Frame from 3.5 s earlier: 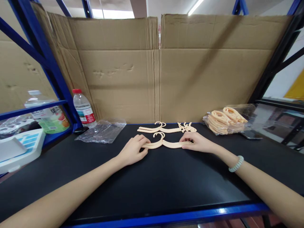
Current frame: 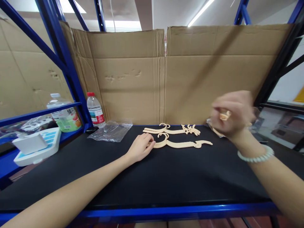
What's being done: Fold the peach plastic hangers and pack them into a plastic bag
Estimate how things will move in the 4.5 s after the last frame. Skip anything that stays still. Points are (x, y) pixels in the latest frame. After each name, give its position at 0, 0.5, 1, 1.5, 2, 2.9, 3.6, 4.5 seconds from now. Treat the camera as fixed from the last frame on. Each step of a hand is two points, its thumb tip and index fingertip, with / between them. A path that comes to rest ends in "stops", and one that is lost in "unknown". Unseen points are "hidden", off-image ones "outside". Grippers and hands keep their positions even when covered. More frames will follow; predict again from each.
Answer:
peach plastic hanger: (165, 131) (165, 131) (165, 131) (165, 131) (163, 131) (162, 122) (165, 127) (167, 129)
peach hanger end piece: (196, 131) (196, 131) (196, 132) (197, 129) (198, 125) (205, 128) (200, 127) (197, 129)
left hand: (154, 142)/(153, 144) (153, 140)/(152, 142) (152, 137)/(151, 140) (142, 135)/(148, 130) (143, 134)/(147, 132) (144, 132)/(143, 133) (147, 135)/(145, 135) (147, 135)/(145, 135)

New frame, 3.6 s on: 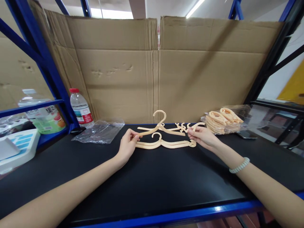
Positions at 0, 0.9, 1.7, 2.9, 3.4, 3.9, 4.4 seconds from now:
peach plastic hanger: (159, 127) (162, 128) (162, 128) (162, 130) (163, 130) (162, 126) (156, 132)
left hand: (139, 136)/(138, 136) (140, 136)/(138, 136) (140, 137)/(138, 137) (140, 137)/(138, 137) (140, 137)/(138, 137) (144, 138)/(143, 139) (141, 139)/(140, 142)
right hand: (188, 131)/(189, 131) (187, 134)/(190, 134) (187, 135)/(192, 134) (190, 136)/(193, 133) (187, 137)/(192, 133) (187, 135)/(192, 132) (193, 127)/(192, 125)

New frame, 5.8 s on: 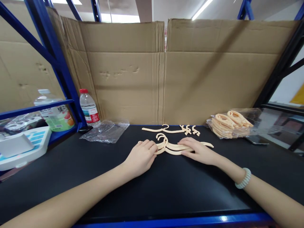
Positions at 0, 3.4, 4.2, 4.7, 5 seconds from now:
peach plastic hanger: (164, 130) (164, 129) (168, 120) (160, 125) (161, 126)
left hand: (155, 154)/(156, 155) (154, 153)/(162, 144) (149, 137)/(150, 126) (147, 138)/(150, 139) (148, 140)/(150, 141)
right hand: (182, 153)/(178, 145) (179, 132)/(177, 132) (189, 129)/(190, 132) (195, 127)/(194, 128) (197, 132)/(196, 131)

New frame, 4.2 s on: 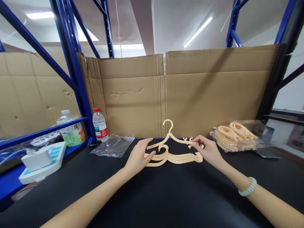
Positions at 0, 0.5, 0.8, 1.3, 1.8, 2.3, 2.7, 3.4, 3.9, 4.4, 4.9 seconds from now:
peach plastic hanger: (170, 135) (163, 139) (163, 140) (163, 140) (165, 139) (165, 142) (165, 142) (166, 146) (167, 148) (169, 150) (166, 142)
peach hanger end piece: hidden (199, 143) (199, 143) (198, 142) (199, 140) (200, 142) (195, 135) (199, 139) (197, 142) (196, 143) (198, 139)
left hand: (153, 151)/(154, 140) (152, 152)/(154, 153) (152, 154)/(154, 155) (152, 153)/(154, 153) (154, 153)/(155, 154) (154, 156)/(156, 156) (154, 156)/(156, 157) (154, 157)/(156, 157) (154, 157)/(157, 158) (153, 158)/(157, 157) (154, 154)/(156, 152)
right hand: (191, 143)/(192, 145) (197, 140)/(197, 141) (201, 145)/(199, 144) (200, 147)/(200, 148) (203, 143)/(201, 144) (205, 137)/(206, 136) (198, 145)/(196, 140) (194, 146)/(195, 148) (191, 149)/(194, 151) (190, 151)/(195, 152) (192, 145)/(194, 145)

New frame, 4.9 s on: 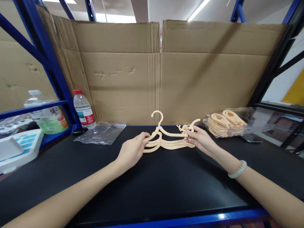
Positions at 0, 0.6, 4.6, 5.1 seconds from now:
peach plastic hanger: (159, 129) (158, 137) stops
peach hanger end piece: (192, 125) (194, 134) (196, 140) (196, 140)
left hand: (146, 141)/(149, 138) (142, 144)/(142, 147) unknown
right hand: (186, 131)/(187, 131) (195, 133)/(193, 132) unknown

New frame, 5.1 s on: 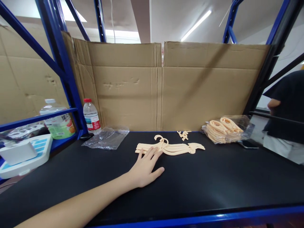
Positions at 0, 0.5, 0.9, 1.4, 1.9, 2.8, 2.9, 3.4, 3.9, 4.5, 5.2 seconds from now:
peach plastic hanger: (164, 152) (164, 152) (163, 148) (166, 146) (164, 147) (164, 147) (164, 147) (164, 147) (163, 143) (164, 143) (175, 137)
peach plastic hanger: (164, 149) (164, 149) (163, 146) (166, 144) (164, 144) (164, 144) (164, 144) (164, 144) (163, 140) stops
peach plastic hanger: (164, 147) (164, 147) (163, 144) (166, 142) (164, 142) (164, 142) (164, 142) (164, 142) (162, 138) stops
peach plastic hanger: (162, 144) (162, 144) (163, 141) (165, 140) (163, 140) (163, 140) (163, 140) (163, 140) (162, 135) stops
peach hanger end piece: (196, 146) (197, 145) (198, 144) (196, 141) (194, 141) (194, 141) (194, 141) (194, 141) (192, 138) stops
peach hanger end piece: (183, 134) (183, 134) (183, 134) (183, 134) (183, 134) (170, 128) (156, 135) (140, 143) (134, 138) (136, 135) (138, 135)
left hand: (163, 169)/(163, 152) (163, 168)/(162, 152) (165, 165)/(162, 148) (164, 164)/(162, 150) (161, 167)/(165, 156) (161, 162)/(165, 154) (160, 156)/(162, 152) (151, 142)/(150, 150) (146, 138)/(145, 142) (147, 140)/(146, 141) (147, 142)/(144, 143)

